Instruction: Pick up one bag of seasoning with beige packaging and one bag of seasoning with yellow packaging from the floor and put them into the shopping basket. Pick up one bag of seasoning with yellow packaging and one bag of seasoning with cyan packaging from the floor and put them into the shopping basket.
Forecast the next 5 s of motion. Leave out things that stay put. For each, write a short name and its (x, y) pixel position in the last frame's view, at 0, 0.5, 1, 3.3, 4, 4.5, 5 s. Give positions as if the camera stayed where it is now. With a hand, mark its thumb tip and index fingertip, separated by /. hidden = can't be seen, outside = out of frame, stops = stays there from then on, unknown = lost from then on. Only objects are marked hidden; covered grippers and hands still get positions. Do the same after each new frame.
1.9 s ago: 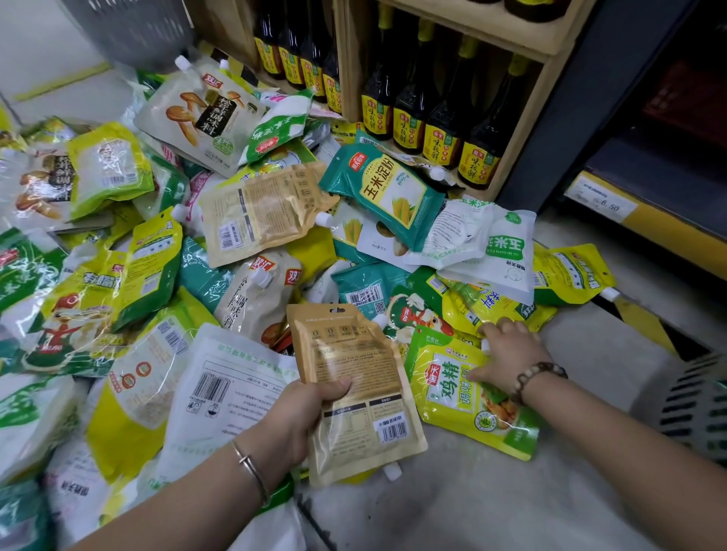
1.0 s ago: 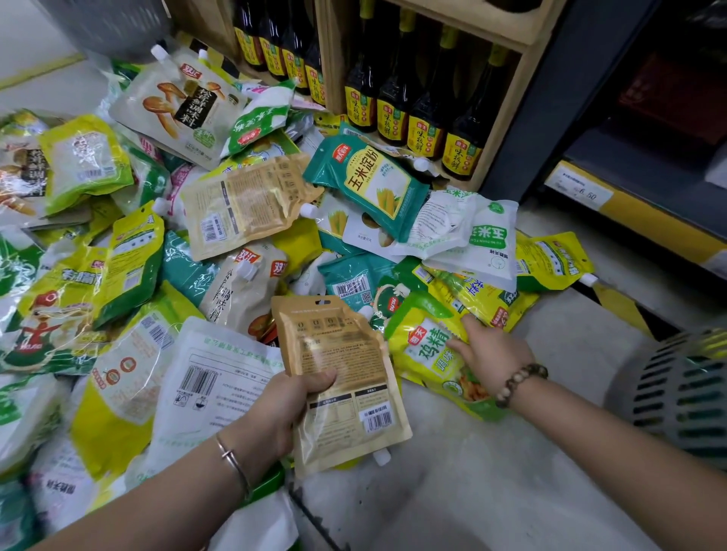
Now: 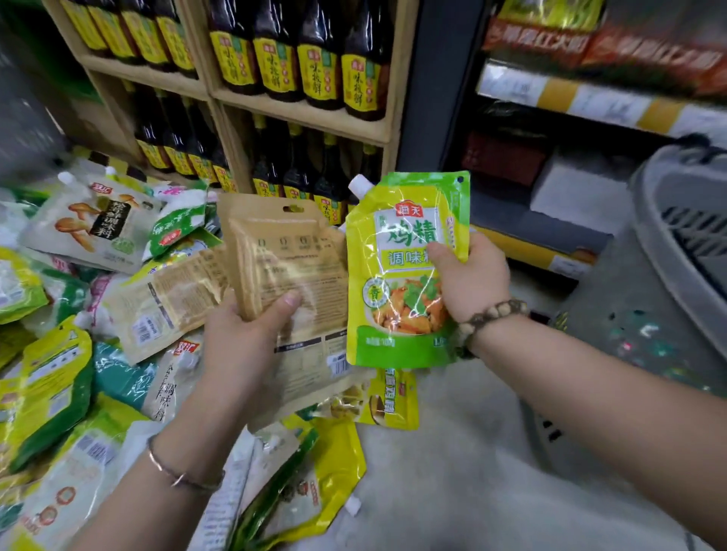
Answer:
beige spouted seasoning pouch: (290, 301) (426, 219) outside (616, 368) outside hidden hidden
yellow-green chicken essence pouch with food picture: (406, 273) (667, 167) outside outside outside hidden hidden
left hand: (295, 288)/(292, 288) (416, 200)/(416, 196) outside (648, 361)/(634, 325) (643, 132)/(626, 88) (332, 255)/(317, 221) (289, 386)/(281, 362)
right hand: (432, 238)/(432, 239) (656, 118)/(657, 140) outside (708, 383)/(684, 336) (673, 144)/(659, 81) (362, 246)/(357, 210) (334, 393)/(339, 363)

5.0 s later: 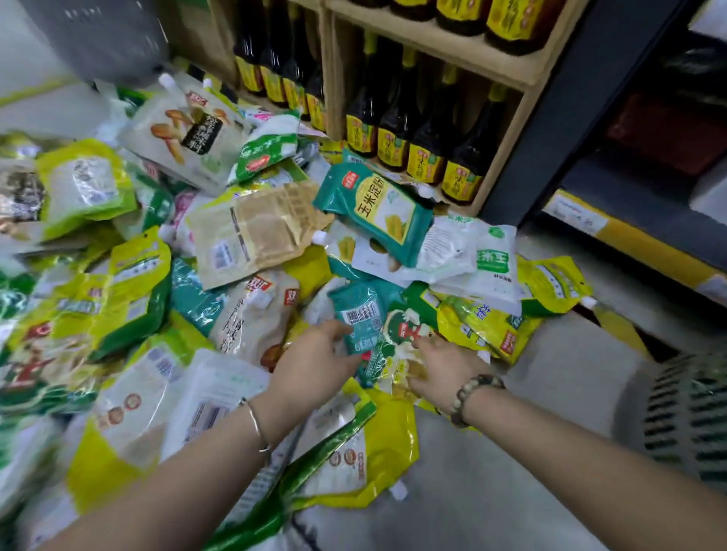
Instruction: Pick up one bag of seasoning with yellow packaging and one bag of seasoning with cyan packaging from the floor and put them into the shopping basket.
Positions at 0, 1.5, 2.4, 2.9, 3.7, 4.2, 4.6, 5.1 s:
yellow spouted pouch with dark green base: (407, 341) (344, 378) (328, 391) (319, 379) (356, 271) (437, 169) outside outside
teal sweet potato starch bag: (363, 318) (363, 318) (379, 338) (391, 339) (516, 259) (684, 133) hidden hidden
left hand: (358, 354)/(352, 325) (337, 366)/(335, 355) (323, 376)/(321, 366) (310, 363)/(310, 356) (349, 242)/(349, 232) (420, 110)/(410, 100) outside unknown
right hand: (402, 372)/(410, 340) (415, 357)/(413, 362) (383, 325)/(400, 331) (406, 328)/(409, 341) (519, 221)/(537, 226) (688, 69)/(687, 78) unknown

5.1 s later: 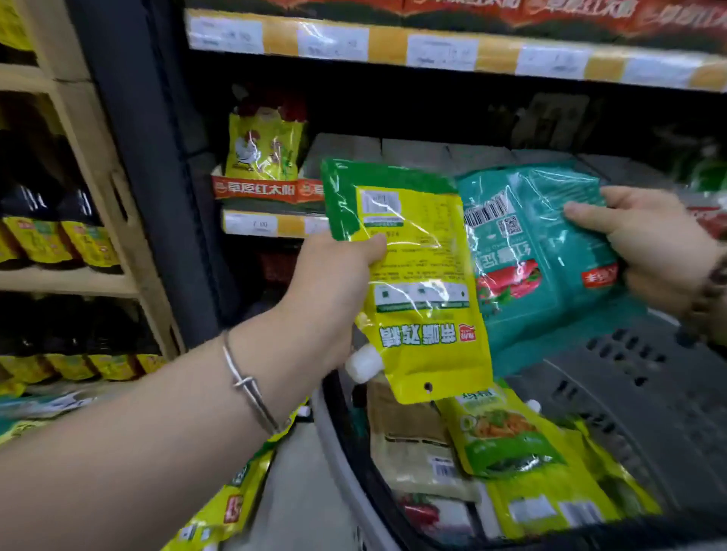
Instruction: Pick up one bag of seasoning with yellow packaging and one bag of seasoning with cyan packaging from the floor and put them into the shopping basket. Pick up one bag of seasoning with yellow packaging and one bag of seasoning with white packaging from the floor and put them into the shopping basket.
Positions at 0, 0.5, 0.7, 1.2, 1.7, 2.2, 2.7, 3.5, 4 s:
yellow spouted pouch with dark green base: (411, 278) (492, 364) (496, 404) (509, 420) (494, 421) (492, 421) (499, 413) hidden hidden
teal sweet potato starch bag: (540, 261) (562, 373) (562, 400) (553, 401) (539, 407) (534, 409) (563, 415) hidden hidden
left hand: (387, 234)/(392, 230) (463, 326)/(469, 322) (458, 353)/(437, 350) (488, 390)/(459, 345) (524, 449)/(490, 389) (521, 448)/(490, 390) (469, 409)/(448, 387) (12, 438)/(6, 371) outside
right hand: (557, 207)/(548, 204) (559, 332)/(579, 345) (555, 354)/(559, 360) (528, 392)/(523, 354) (521, 414)/(527, 385) (514, 413)/(523, 388) (485, 369)/(482, 350) (91, 414)/(87, 355) outside

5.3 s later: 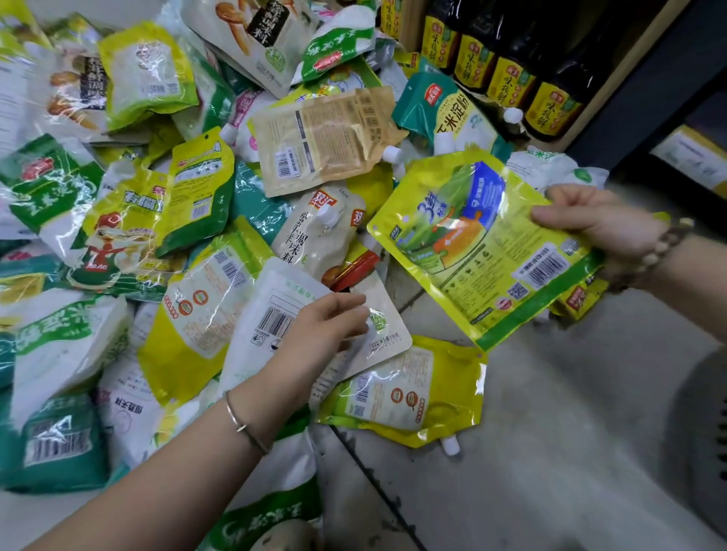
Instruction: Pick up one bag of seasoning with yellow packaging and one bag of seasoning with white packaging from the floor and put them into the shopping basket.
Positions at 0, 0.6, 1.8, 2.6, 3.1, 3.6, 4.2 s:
yellow seasoning pouch with blue and orange graphic: (483, 244) (306, 277) (286, 289) (348, 227) outside hidden outside
white mushroom seasoning pouch: (369, 324) (382, 339) (464, 254) (609, 145) hidden hidden outside
left hand: (369, 311)/(371, 299) (312, 297)/(307, 279) (289, 303)/(278, 288) (362, 260)/(352, 237) outside unknown
right hand: (522, 221)/(569, 222) (391, 255)/(402, 267) (479, 245)/(482, 235) (622, 172)/(628, 150) unknown

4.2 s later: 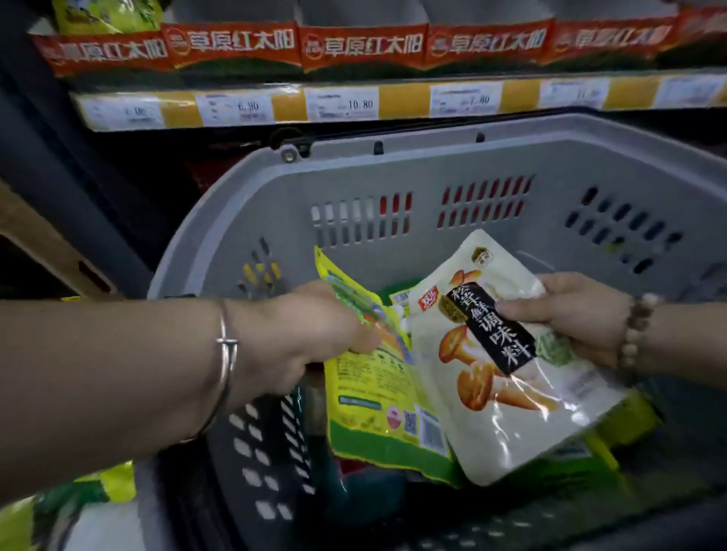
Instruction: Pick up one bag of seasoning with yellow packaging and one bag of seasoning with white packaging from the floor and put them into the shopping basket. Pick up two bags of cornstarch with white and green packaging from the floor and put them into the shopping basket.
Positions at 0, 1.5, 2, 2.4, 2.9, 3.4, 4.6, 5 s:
yellow seasoning pouch with blue and orange graphic: (381, 375) hidden hidden hidden (324, 414) stops
white mushroom seasoning pouch: (505, 352) (488, 385) (472, 366) (467, 371) stops
right hand: (492, 317)/(482, 312) (465, 456)/(411, 328) (439, 432)/(400, 313) (440, 419)/(394, 308) (97, 316)/(77, 175) outside outside outside

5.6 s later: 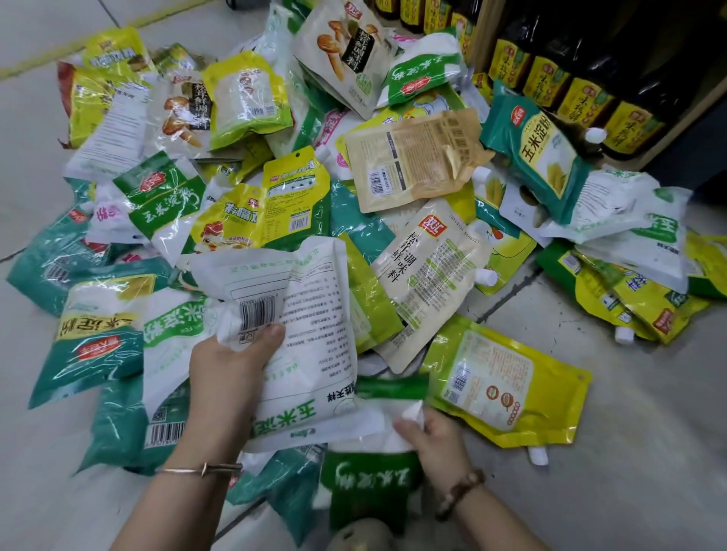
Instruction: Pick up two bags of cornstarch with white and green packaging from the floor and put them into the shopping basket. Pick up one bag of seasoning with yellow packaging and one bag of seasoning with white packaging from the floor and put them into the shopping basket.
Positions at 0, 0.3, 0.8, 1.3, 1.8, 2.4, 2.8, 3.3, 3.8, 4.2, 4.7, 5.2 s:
white cornstarch bag with barcode and green text: (290, 341) (325, 331) (509, 219) hidden hidden outside outside outside outside outside hidden hidden
green and white cornstarch bag with red logo: (373, 449) (458, 347) outside hidden hidden outside outside outside outside hidden hidden hidden
left hand: (281, 323)/(276, 324) (311, 307)/(304, 298) (474, 182)/(478, 164) unknown
right hand: (391, 426)/(389, 425) (470, 305)/(468, 313) (703, 161)/(691, 170) unknown

